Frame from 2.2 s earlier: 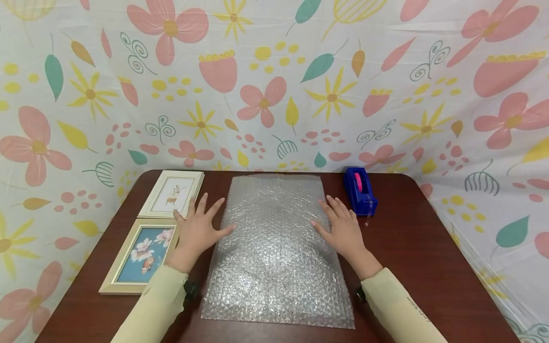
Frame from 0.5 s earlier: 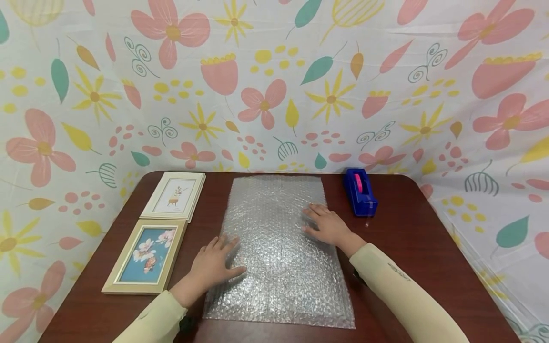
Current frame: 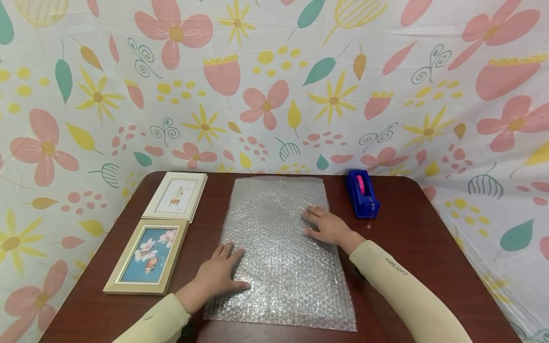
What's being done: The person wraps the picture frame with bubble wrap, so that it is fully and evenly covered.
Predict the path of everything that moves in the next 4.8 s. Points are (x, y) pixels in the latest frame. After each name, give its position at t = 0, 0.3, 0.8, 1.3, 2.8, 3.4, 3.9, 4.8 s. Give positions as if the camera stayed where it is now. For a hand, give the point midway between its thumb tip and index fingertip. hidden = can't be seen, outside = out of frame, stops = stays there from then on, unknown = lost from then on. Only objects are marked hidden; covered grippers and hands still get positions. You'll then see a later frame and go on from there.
left hand: (256, 268) (256, 269) (256, 270) (254, 268) (243, 253) (241, 245) (241, 235) (239, 232)
right hand: (313, 223) (311, 224) (312, 225) (313, 227) (322, 250) (321, 262) (318, 270) unknown

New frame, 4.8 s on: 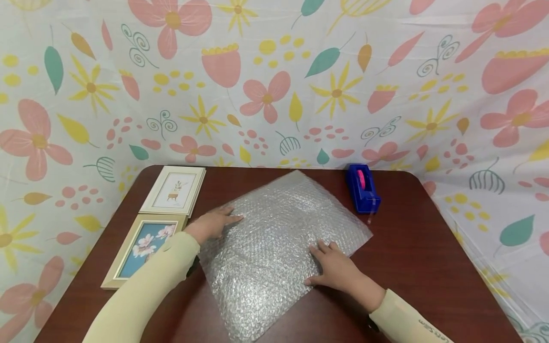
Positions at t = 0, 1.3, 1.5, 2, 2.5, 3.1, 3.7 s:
left hand: (239, 227) (207, 221) (198, 225) (172, 233) (154, 235) (135, 232) (132, 232)

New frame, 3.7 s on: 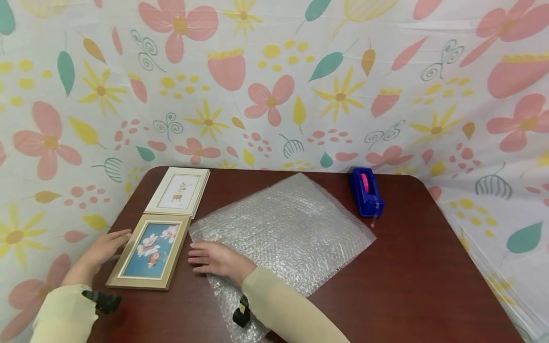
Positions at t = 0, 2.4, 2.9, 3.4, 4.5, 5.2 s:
gold picture frame with blue flower print: (151, 251) (148, 252) (150, 245) (150, 237) (208, 222) (239, 220)
right hand: (200, 246) (184, 254) (187, 243) (192, 236) (248, 224) (279, 223)

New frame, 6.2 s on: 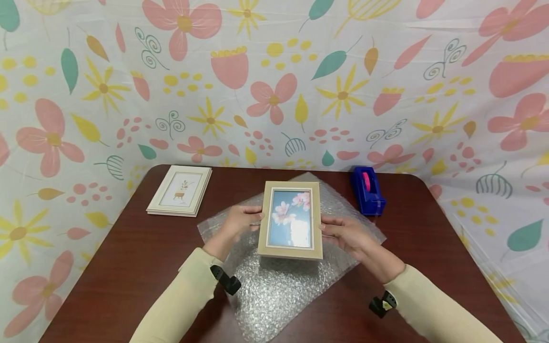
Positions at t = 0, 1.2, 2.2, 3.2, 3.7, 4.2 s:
gold picture frame with blue flower print: (291, 218) (280, 231) (277, 238) (285, 233) stops
left hand: (272, 212) (264, 222) (260, 234) (270, 225) stops
right hand: (329, 223) (315, 239) (311, 241) (320, 238) stops

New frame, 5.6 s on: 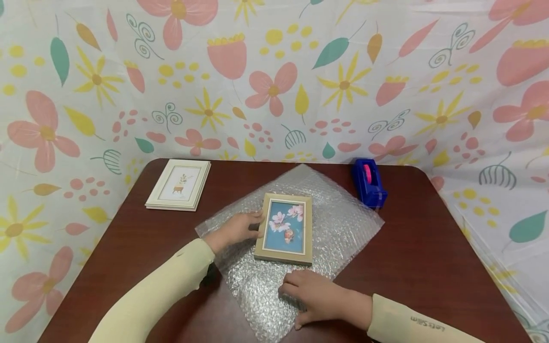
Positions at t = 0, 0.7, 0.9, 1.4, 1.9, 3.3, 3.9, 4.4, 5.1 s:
left hand: (273, 227) (272, 228) (271, 229) (271, 225) (272, 214) (262, 231) (297, 247) stops
right hand: (295, 313) (296, 308) (297, 289) (311, 237) (305, 234) (304, 233) (302, 233) (304, 230) (352, 207)

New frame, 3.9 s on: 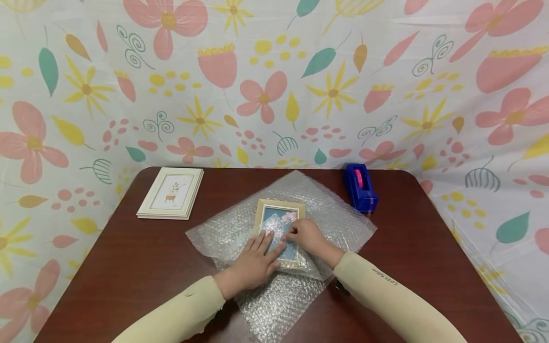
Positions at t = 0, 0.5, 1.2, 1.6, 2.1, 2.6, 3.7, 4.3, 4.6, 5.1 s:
right hand: (295, 239) (298, 236) (344, 212) (351, 206) (336, 186) (332, 182) (307, 174) (315, 200) (311, 218) (308, 231)

